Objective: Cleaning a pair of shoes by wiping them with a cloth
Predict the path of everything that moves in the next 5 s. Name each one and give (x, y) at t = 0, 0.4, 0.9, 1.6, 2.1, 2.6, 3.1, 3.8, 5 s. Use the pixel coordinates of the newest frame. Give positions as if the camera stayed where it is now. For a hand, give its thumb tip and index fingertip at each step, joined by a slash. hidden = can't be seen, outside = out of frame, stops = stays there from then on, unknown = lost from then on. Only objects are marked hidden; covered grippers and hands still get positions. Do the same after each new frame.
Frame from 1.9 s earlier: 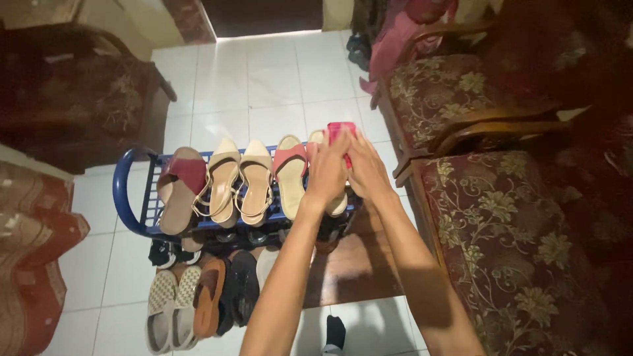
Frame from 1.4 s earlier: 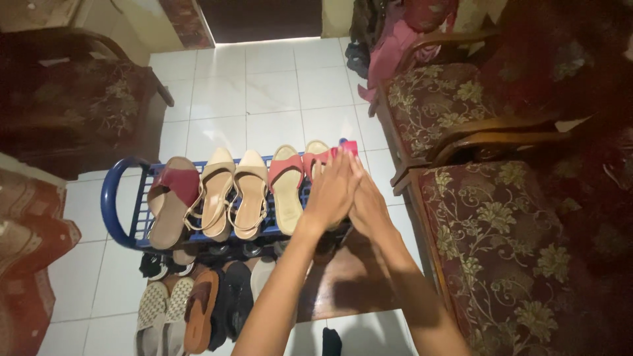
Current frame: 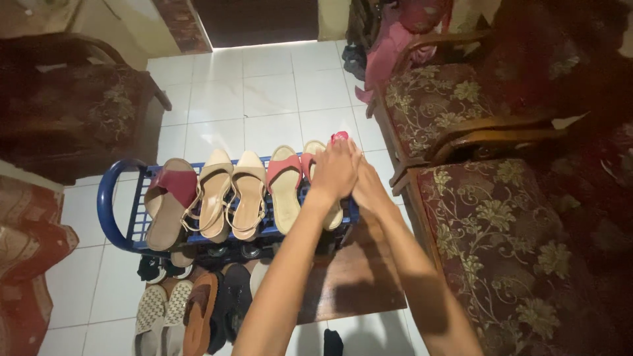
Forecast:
red cloth: (339, 137) (357, 200) (358, 200) (362, 223) (356, 237) (359, 251) (362, 251) (366, 249) (12, 219)
left hand: (359, 154)/(346, 141) (378, 235)/(365, 208) (385, 239)/(367, 208) (385, 255)/(368, 229) (376, 271)/(356, 243) (380, 286)/(361, 255) (386, 289)/(364, 259) (383, 286)/(365, 257) (66, 261)/(10, 229)
right hand: (345, 161)/(347, 139) (353, 242)/(367, 209) (346, 246)/(364, 210) (363, 266)/(373, 236) (349, 265)/(357, 241) (349, 279)/(354, 257) (354, 278)/(360, 256) (358, 273)/(364, 250) (65, 277)/(38, 224)

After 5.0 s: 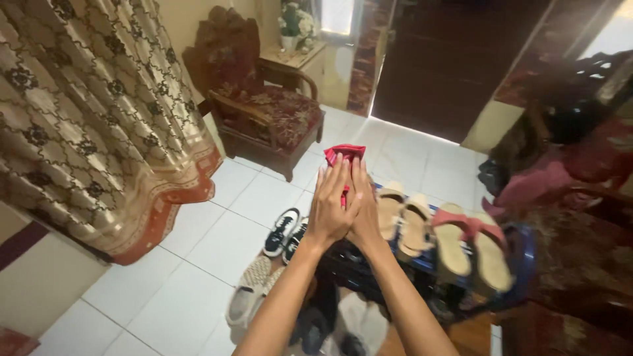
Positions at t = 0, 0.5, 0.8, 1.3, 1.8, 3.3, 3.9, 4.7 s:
red cloth: (345, 155) (326, 158) (336, 154) (334, 161) (333, 168) (308, 204) (321, 176) (312, 186)
left hand: (361, 195)/(345, 160) (324, 181)/(324, 162) (334, 161)/(335, 155) (346, 155)/(348, 173) (321, 185)/(329, 175) (291, 231)/(306, 222) (312, 206)/(321, 184) (298, 201)/(309, 187)
right hand: (327, 206)/(348, 166) (311, 186)/(327, 161) (332, 172)/(341, 157) (350, 164)/(344, 177) (322, 191)/(333, 169) (284, 227)/(308, 208) (309, 194)/(327, 181) (302, 216)/(310, 195)

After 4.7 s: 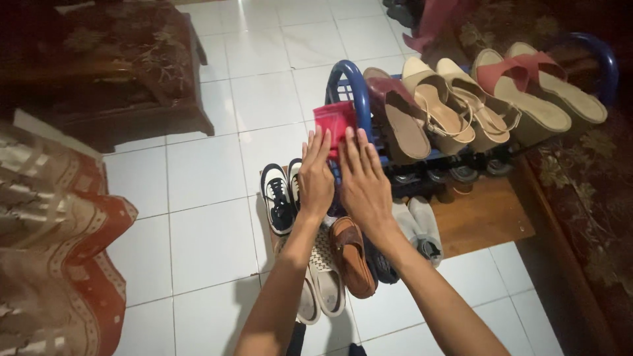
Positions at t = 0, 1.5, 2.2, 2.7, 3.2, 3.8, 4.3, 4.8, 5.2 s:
red cloth: (335, 125) (338, 115) (356, 161) (368, 138) (348, 170) (348, 180) (343, 183) (351, 193) (387, 215)
left hand: (321, 155)/(327, 128) (335, 128)/(334, 113) (362, 187)/(356, 168) (361, 181)/(367, 154) (346, 203)/(348, 186) (343, 199)/(346, 184) (341, 204)/(340, 186) (355, 206)/(341, 183) (354, 212)/(347, 192)
right hand: (348, 172)/(346, 138) (356, 169)/(357, 135) (371, 196)/(369, 163) (348, 197)/(373, 161) (348, 208)/(356, 183) (336, 205)/(350, 185) (341, 209)/(347, 188) (348, 230)/(348, 196) (406, 221)/(400, 197)

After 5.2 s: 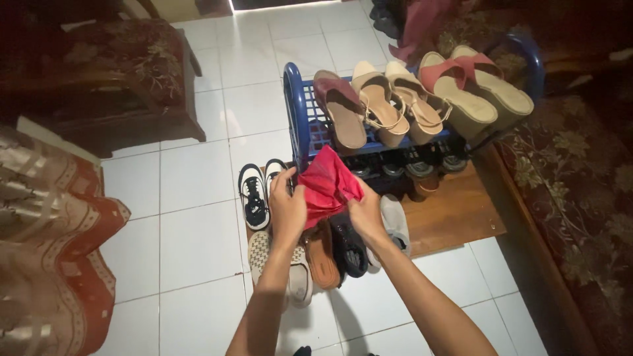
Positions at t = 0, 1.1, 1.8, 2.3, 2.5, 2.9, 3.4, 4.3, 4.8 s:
red cloth: (327, 186) (542, 199) (527, 242) (429, 226) (373, 224) (350, 214) (329, 229) (395, 221) (615, 218)
brown cross-strap sandal with orange sole: (320, 254) (320, 254) (320, 254) (320, 254) (320, 254) (320, 254) (327, 241) (329, 238) (410, 278)
left hand: (299, 184)/(293, 168) (537, 220)/(520, 175) (484, 198)/(485, 186) (416, 231)/(399, 183) (351, 226)/(345, 212) (321, 242)/(326, 240) (306, 236)/(316, 234) (320, 239)/(322, 223) (386, 284)/(375, 233)
right hand: (343, 191)/(339, 172) (562, 184)/(537, 169) (562, 234)/(554, 232) (430, 232)/(417, 213) (385, 222)/(379, 220) (359, 219)/(352, 216) (342, 239)/(329, 229) (404, 226)/(397, 213) outside/(622, 202)

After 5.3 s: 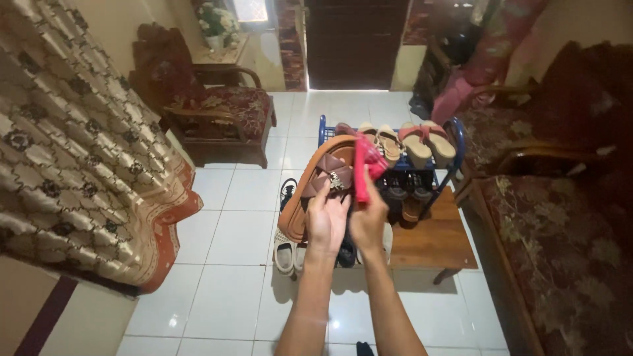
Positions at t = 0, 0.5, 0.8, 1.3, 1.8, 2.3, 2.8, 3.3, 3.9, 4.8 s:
red cloth: (367, 166) (360, 177) (388, 170) (388, 156) (392, 154) (357, 182) (444, 161) (403, 164) (351, 187) (434, 172)
brown cross-strap sandal with orange sole: (316, 186) (326, 197) (350, 184) (358, 182) (362, 183) (372, 180) (363, 182) stops
left hand: (325, 183)/(334, 166) (322, 186)/(344, 173) (352, 179)/(355, 166) (371, 176)/(367, 153) (383, 182)/(383, 170) (384, 192)/(388, 184) (382, 190)/(386, 175) (391, 198)/(397, 191) (369, 225)/(350, 195) (381, 194)/(387, 181)
right hand: (360, 197)/(364, 167) (354, 201)/(355, 173) (390, 199)/(390, 165) (399, 185)/(382, 155) (403, 180)/(380, 154) (383, 210)/(351, 179) (453, 164)/(448, 160) (396, 182)/(397, 158) (366, 225)/(336, 192) (435, 172)/(439, 162)

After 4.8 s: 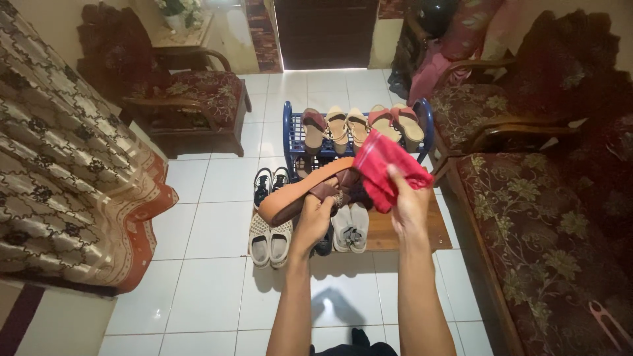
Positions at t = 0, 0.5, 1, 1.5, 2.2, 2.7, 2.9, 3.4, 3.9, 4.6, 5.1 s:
red cloth: (388, 170) (357, 175) (390, 173) (365, 185) (365, 191) (360, 181) (348, 184) (327, 185) (325, 186) (320, 189) (372, 173)
left hand: (333, 197)/(339, 181) (333, 203)/(344, 188) (324, 200)/(333, 190) (333, 199)/(346, 184) (322, 205)/(332, 191) (338, 206)/(348, 191) (328, 203)/(336, 195) (322, 197)/(329, 184) (318, 195)/(325, 180) (324, 202)/(323, 187) (309, 190)/(321, 180)
right hand: (388, 171)/(393, 159) (350, 190)/(356, 165) (393, 173)/(394, 157) (359, 189)/(363, 178) (368, 188)/(375, 178) (368, 196)/(358, 166) (357, 196)/(340, 175) (339, 198)/(312, 180) (329, 199)/(308, 182) (325, 195)/(304, 186) (359, 179)/(367, 156)

